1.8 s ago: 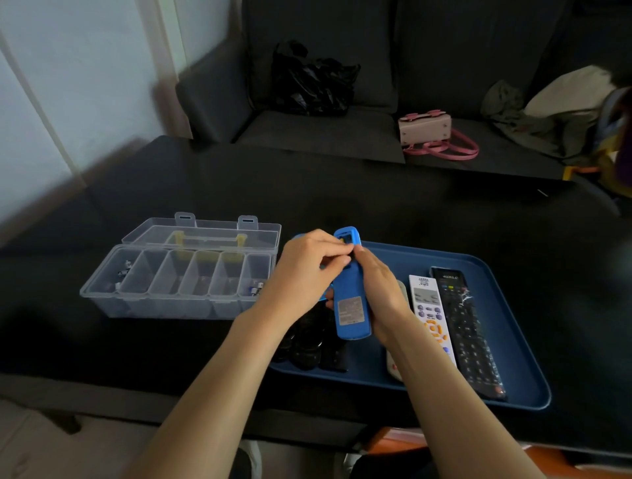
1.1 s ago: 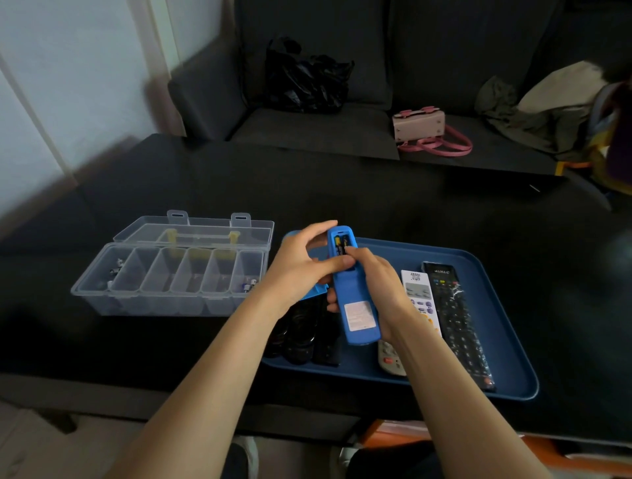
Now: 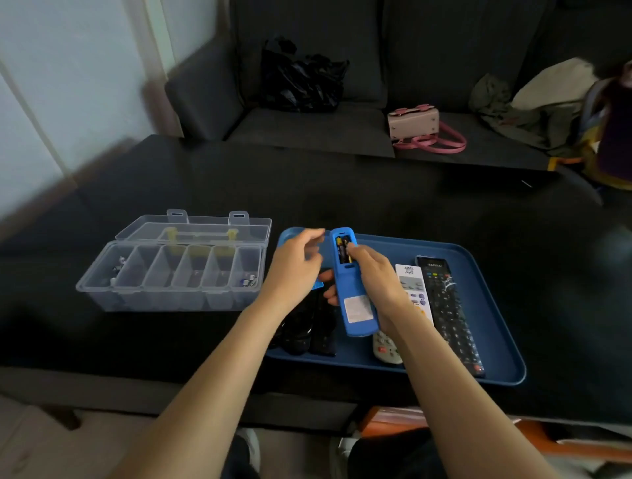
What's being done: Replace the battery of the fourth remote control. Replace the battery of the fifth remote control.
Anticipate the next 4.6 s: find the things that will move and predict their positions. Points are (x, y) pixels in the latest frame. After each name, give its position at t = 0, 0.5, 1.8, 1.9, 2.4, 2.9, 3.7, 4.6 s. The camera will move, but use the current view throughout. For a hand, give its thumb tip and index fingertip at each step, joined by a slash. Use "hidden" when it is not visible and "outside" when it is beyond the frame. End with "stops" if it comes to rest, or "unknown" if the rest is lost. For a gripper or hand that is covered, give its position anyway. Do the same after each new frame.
blue-backed white remote: (353, 282) (355, 286) (344, 274) (343, 273) (346, 270) (348, 269) (354, 264) (357, 313)
blue battery cover: (317, 284) hidden (336, 230) (339, 231) (345, 227) (348, 233) (351, 231) hidden
left hand: (315, 252)/(325, 227) (315, 270)/(315, 270) (325, 237)/(323, 218) (333, 242)/(330, 222) (335, 242)/(334, 218) (345, 249)/(345, 230) (320, 269)/(345, 226) (330, 276)/(337, 260)
right hand: (346, 245)/(332, 254) (357, 255)/(342, 258) (346, 240)/(331, 235) (344, 241)/(330, 235) (351, 238)/(335, 230) (351, 239)/(333, 231) (358, 241)/(343, 227) (350, 290)/(359, 284)

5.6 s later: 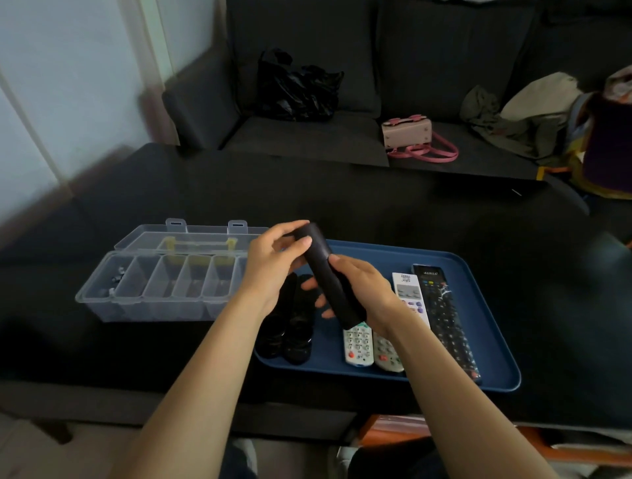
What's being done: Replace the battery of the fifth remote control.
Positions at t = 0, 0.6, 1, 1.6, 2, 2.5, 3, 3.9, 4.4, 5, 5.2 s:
purple and silver battery: hidden hidden hidden (332, 242) (314, 246) (311, 244) (312, 247) (324, 251) (302, 223) (289, 242) (290, 241)
purple and silver battery: hidden hidden hidden (323, 243) (306, 249) (303, 246) (305, 248) (310, 250) (313, 251) (313, 248) (314, 245)
left hand: (310, 240)/(309, 220) (317, 244)/(305, 231) (322, 247)/(305, 235) (308, 299)/(316, 293) (317, 250)/(306, 223) (320, 252)/(303, 230) (324, 249)/(309, 241) (324, 255)/(320, 243) (303, 223)/(302, 218) (325, 252)/(309, 233) (326, 251)/(305, 228)
right hand: (329, 256)/(311, 264) (317, 259)/(316, 274) (318, 260)/(317, 276) (332, 263)/(319, 264) (323, 262)/(309, 270) (322, 260)/(309, 263) (323, 259)/(310, 265) (338, 259)/(319, 274) (334, 260)/(314, 271) (337, 257)/(315, 267) (338, 256)/(317, 265)

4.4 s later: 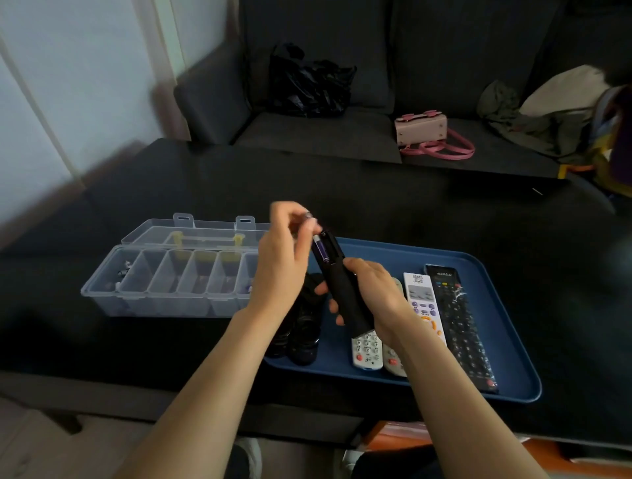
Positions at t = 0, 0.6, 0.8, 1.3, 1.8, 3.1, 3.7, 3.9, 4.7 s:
slim matte black remote: (343, 281) (344, 280) (344, 280) (346, 284) (335, 285) (155, 251) (276, 248) (295, 247) (292, 270)
purple and silver battery: (310, 218) (297, 238) (297, 238) (306, 237) (294, 232) hidden hidden hidden hidden
purple and silver battery: (321, 248) (322, 245) (322, 242) (323, 244) (313, 237) hidden hidden hidden hidden
left hand: (312, 219)/(310, 213) (334, 250)/(318, 230) (335, 249)/(314, 224) (339, 246)/(319, 233) (320, 232)/(307, 231) (125, 257)/(125, 252) (247, 251)/(246, 250) (261, 272)/(254, 263) (246, 269)/(253, 275)
right hand: (343, 258)/(322, 269) (346, 255)/(323, 265) (348, 254)/(326, 263) (347, 255)/(327, 266) (336, 254)/(318, 264) (147, 224)/(131, 234) (273, 223)/(254, 234) (293, 224)/(276, 233) (293, 248)/(277, 255)

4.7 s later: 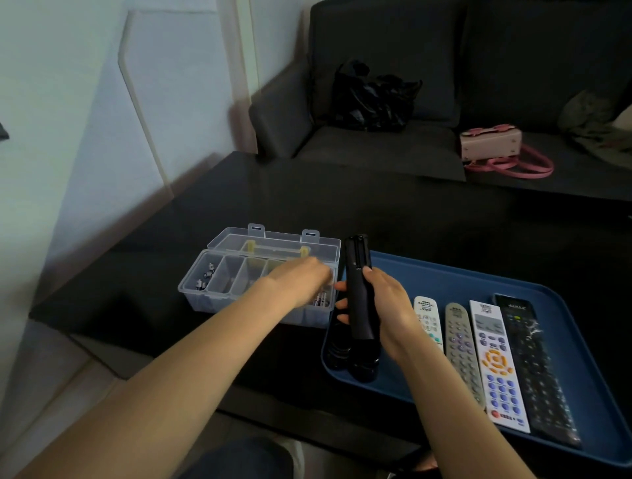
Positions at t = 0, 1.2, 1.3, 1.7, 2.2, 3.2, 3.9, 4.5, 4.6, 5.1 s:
slim matte black remote: (360, 288) (364, 289) (363, 289) (364, 289) (361, 290) (365, 295) (383, 289) (376, 297) stops
purple and silver battery: hidden (317, 259) (316, 258) (313, 255) (308, 250) (330, 249) (349, 255) (359, 251) (366, 259) (369, 250)
purple and silver battery: hidden hidden hidden hidden (328, 271) (350, 255) (370, 249) (362, 268) stops
left hand: (315, 282)/(320, 288) (325, 256)/(320, 266) (325, 276)/(320, 277) (319, 291)/(318, 291) (329, 257)/(324, 256) (350, 244)/(345, 250) (359, 246)/(365, 230) (369, 250)/(360, 254) (373, 259)/(368, 259) (382, 261)/(376, 257)
right hand: (362, 267)/(347, 272) (364, 268)/(349, 272) (364, 267)/(350, 273) (364, 267)/(350, 274) (362, 268)/(347, 274) (367, 267)/(348, 276) (374, 256)/(365, 275) (382, 263)/(355, 283) (382, 263)/(357, 283) (391, 256)/(358, 285)

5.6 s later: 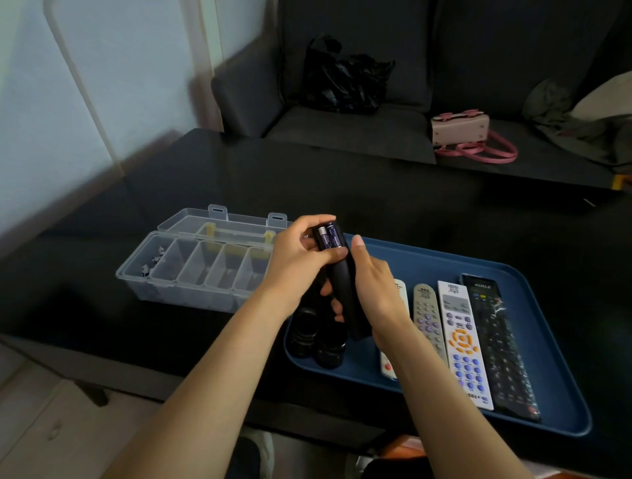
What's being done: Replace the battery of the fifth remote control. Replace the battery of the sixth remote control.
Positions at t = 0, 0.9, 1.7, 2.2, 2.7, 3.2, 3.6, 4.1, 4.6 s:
slim matte black remote: (343, 279) (423, 305) (421, 304) (416, 307) (415, 300) (400, 306) (379, 339) (369, 354) (369, 354)
matte black battery cover: hidden hidden (345, 243) (348, 248) (359, 252) hidden hidden hidden hidden
purple and silver battery: (335, 235) (392, 254) hidden hidden hidden hidden hidden hidden hidden
purple and silver battery: (325, 238) (383, 256) hidden hidden hidden hidden hidden hidden hidden
glossy rounded black remote: (331, 337) (331, 337) (331, 337) (331, 337) (331, 337) (331, 337) (331, 337) (338, 334) (349, 326)
left hand: (344, 249)/(338, 214) (328, 286)/(361, 274) (345, 224)/(341, 216) (349, 230)/(342, 223) (360, 238)/(356, 229) (335, 252)/(348, 226) (333, 284)/(356, 263) (343, 291)/(358, 266) (356, 270)/(361, 250)
right hand: (355, 234)/(322, 263) (412, 252)/(378, 272) (382, 256)/(359, 277) (380, 247)/(348, 281) (385, 252)/(356, 274) (373, 268)/(370, 253) (351, 292)/(371, 289) (363, 307)/(368, 289) (368, 290)/(366, 271)

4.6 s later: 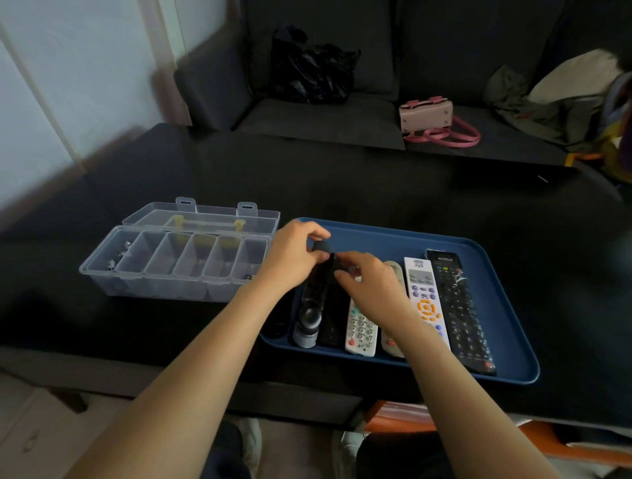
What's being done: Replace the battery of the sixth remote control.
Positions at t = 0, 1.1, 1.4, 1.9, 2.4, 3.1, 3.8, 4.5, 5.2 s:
glossy rounded black remote: (314, 299) (315, 258) (312, 258) (331, 258) (348, 255) (320, 261) (303, 263) (256, 258) (257, 259)
glossy black battery cover: hidden (295, 229) (292, 228) (288, 214) (318, 278) (303, 285) hidden hidden hidden
purple and silver battery: hidden hidden hidden (319, 224) (335, 222) (307, 227) (291, 230) (254, 228) (253, 225)
left hand: (324, 251)/(328, 232) (304, 223)/(294, 211) (299, 220)/(292, 210) (290, 203)/(275, 202) (322, 288)/(320, 273) (311, 232)/(303, 203) (289, 252)/(285, 235) (246, 214)/(246, 206) (262, 219)/(241, 212)
right hand: (336, 268)/(334, 251) (314, 242)/(304, 260) (314, 236)/(300, 255) (338, 232)/(318, 246) (351, 240)/(335, 248) (320, 238)/(307, 251) (305, 239)/(294, 252) (262, 234)/(257, 247) (265, 235)/(259, 250)

